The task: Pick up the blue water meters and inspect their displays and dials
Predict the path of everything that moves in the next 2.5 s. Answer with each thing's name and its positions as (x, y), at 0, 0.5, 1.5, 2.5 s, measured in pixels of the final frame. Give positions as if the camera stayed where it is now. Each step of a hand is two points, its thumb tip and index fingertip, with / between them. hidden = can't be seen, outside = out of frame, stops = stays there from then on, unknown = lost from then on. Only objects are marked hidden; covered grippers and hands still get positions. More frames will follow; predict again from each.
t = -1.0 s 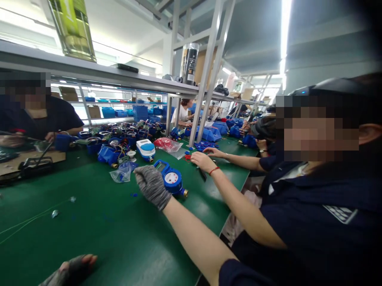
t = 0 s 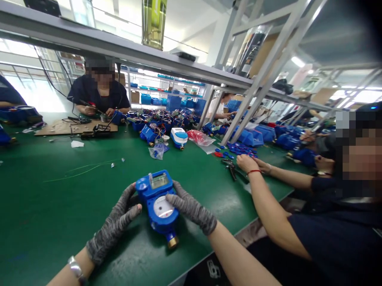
blue water meter: (160, 203) (143, 214) (147, 214) (140, 213)
left hand: (139, 203)/(136, 184) (130, 204)/(128, 185) (130, 204)/(130, 184) (128, 205)/(126, 186)
right hand: (168, 195)/(165, 181) (169, 172)/(170, 172) (158, 198)/(158, 201) (172, 172)/(170, 169)

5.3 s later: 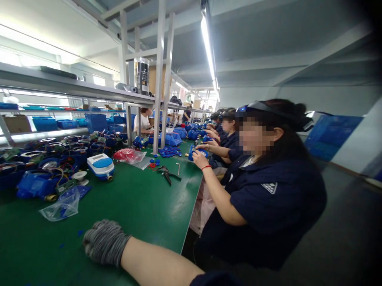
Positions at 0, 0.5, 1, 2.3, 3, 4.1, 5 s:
right hand: (81, 251)/(85, 242) (84, 248)/(88, 242) outside outside (65, 244)/(69, 241) (51, 261)/(49, 262) outside

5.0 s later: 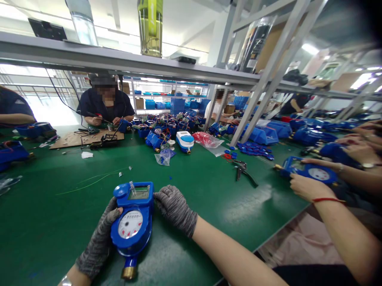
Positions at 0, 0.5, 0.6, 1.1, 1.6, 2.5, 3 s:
blue water meter: (133, 217) (134, 216) (134, 216) (140, 214) (142, 209) (135, 220) (136, 219)
left hand: (126, 206)/(121, 194) (125, 205)/(121, 192) (126, 205)/(122, 191) (146, 236)/(128, 198) (125, 218)/(134, 201) (112, 214)/(117, 213) (112, 215)/(117, 211)
right hand: (157, 200)/(154, 197) (151, 193)/(150, 194) (151, 194)/(150, 193) (160, 200)/(160, 198) (175, 178)/(174, 175) (164, 210)/(162, 207) (165, 217)/(162, 214)

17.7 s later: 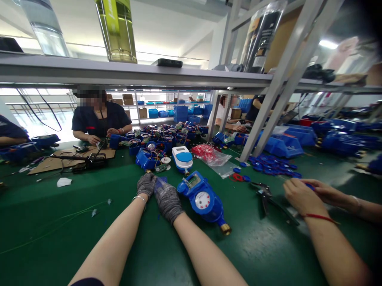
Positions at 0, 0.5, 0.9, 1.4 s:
right hand: (157, 189)/(153, 184) (158, 195)/(157, 185) (159, 198)/(158, 189) (162, 199)/(163, 194)

